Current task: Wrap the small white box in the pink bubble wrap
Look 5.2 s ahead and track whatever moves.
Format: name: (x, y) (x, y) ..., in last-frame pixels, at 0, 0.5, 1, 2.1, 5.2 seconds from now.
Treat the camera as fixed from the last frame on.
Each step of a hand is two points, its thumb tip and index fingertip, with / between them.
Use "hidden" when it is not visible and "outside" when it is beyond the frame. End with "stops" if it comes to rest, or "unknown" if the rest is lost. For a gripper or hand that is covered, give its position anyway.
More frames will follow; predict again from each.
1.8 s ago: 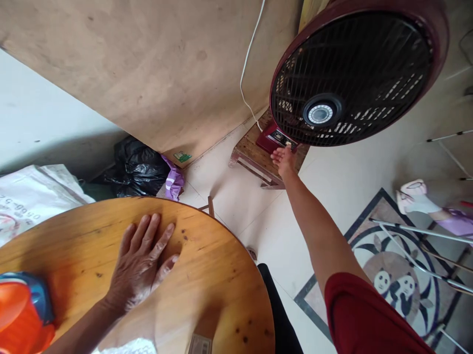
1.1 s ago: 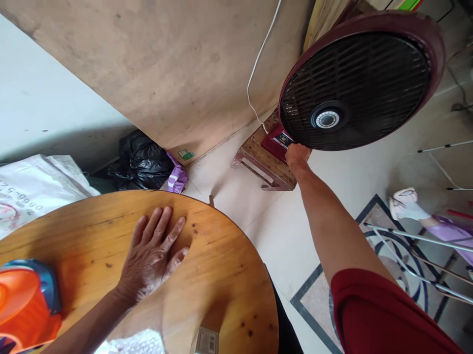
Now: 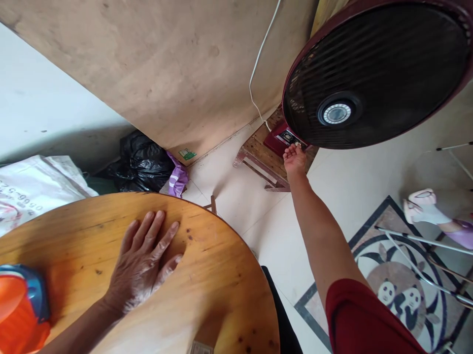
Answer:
left hand: (183, 254)/(178, 223) (180, 252)/(178, 223) (182, 253)/(177, 223) (181, 252)/(180, 216) (135, 347)/(132, 337)
right hand: (301, 141)/(290, 144) (296, 145)/(286, 150) (294, 145)/(293, 151) (233, 329)/(225, 307) unknown

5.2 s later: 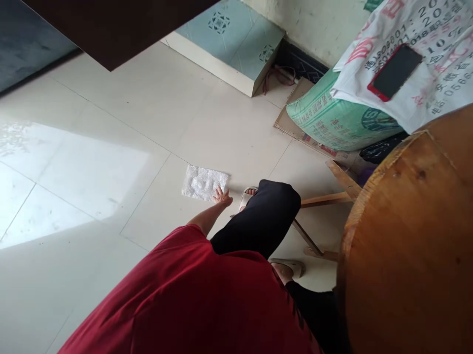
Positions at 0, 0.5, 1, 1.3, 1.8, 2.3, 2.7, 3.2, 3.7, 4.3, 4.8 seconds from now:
pink bubble wrap sheet: (205, 183) (209, 182) (251, 196) hidden outside outside outside (453, 351) (455, 346) outside outside
left hand: (231, 200)/(228, 191) (224, 191)/(224, 184) (299, 235)/(297, 216) unknown

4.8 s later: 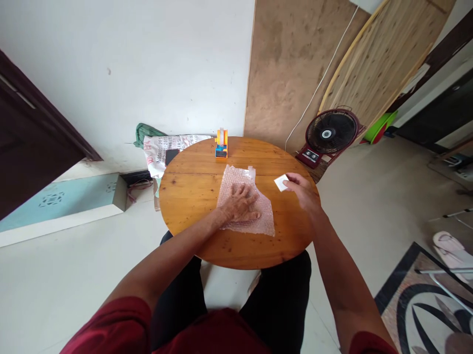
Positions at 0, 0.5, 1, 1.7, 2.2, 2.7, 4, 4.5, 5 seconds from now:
pink bubble wrap sheet: (246, 203) (248, 202) (246, 202) (244, 202) (243, 201) (242, 201) (245, 201) (250, 200) (254, 190)
small white box: (282, 183) (241, 185) (260, 190) (251, 195) (248, 196) (247, 197) (248, 197) (248, 197) hidden
left hand: (260, 217)/(258, 196) (261, 211)/(260, 193) (244, 197)/(249, 189) (238, 199)/(248, 188) (239, 199)/(247, 189) (239, 199)/(247, 190) (237, 195)/(246, 181) (237, 226)/(248, 213) (249, 195)/(245, 195)
right hand: (283, 182)/(282, 175) (243, 183)/(241, 177) (260, 190)/(260, 180) (253, 201)/(250, 189) (249, 204)/(249, 192) (248, 205)/(247, 192) (263, 183)/(259, 172) (265, 180)/(260, 171) (277, 176)/(259, 178)

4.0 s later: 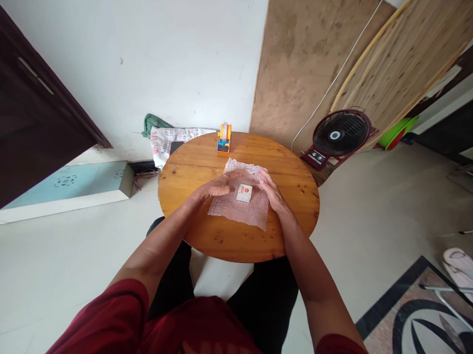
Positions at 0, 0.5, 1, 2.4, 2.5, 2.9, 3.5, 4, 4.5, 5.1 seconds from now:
pink bubble wrap sheet: (241, 196) (246, 196) (251, 185) (244, 187) (245, 187) (241, 185) (240, 186) (239, 185) (240, 185) (245, 184)
left hand: (234, 189)/(244, 177) (231, 219)/(243, 208) (245, 190)/(242, 190) (246, 191)/(243, 190) (246, 190)/(243, 189) (244, 190)/(243, 189) (244, 187)/(242, 186) (236, 193)/(225, 194) (235, 190)/(232, 190) (236, 188)/(232, 167)
right hand: (260, 179)/(258, 168) (263, 177)/(259, 167) (275, 173)/(258, 175) (256, 192)/(251, 184) (257, 189)/(251, 184) (249, 192)/(245, 193) (249, 191)/(246, 194) stops

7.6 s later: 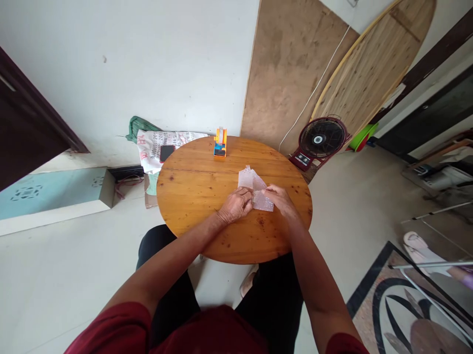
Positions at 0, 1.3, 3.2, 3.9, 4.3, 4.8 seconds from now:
right hand: (262, 191)/(263, 193) (252, 186)/(256, 176) (255, 197)/(250, 179) (255, 185)/(252, 185) (248, 187)/(246, 190) (255, 180)/(256, 177)

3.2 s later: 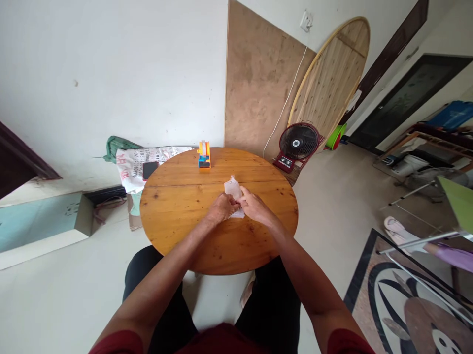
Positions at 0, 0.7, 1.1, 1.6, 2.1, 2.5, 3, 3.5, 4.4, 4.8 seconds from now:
left hand: (239, 206)/(235, 208) (237, 207)/(235, 208) (238, 208)/(240, 201) (238, 207)/(241, 202) (237, 207)/(241, 202) (238, 208)/(241, 203) (237, 207)/(241, 203) (237, 207)/(241, 202) (236, 206)/(231, 191) (235, 206)/(234, 201)
right hand: (242, 204)/(235, 187) (241, 191)/(238, 192) (235, 195)/(234, 197) (242, 187)/(243, 183) (232, 186)/(236, 187) (234, 185)/(238, 188) (235, 183)/(238, 185) (236, 183)/(236, 182) (239, 199)/(243, 201) (238, 205)/(240, 204)

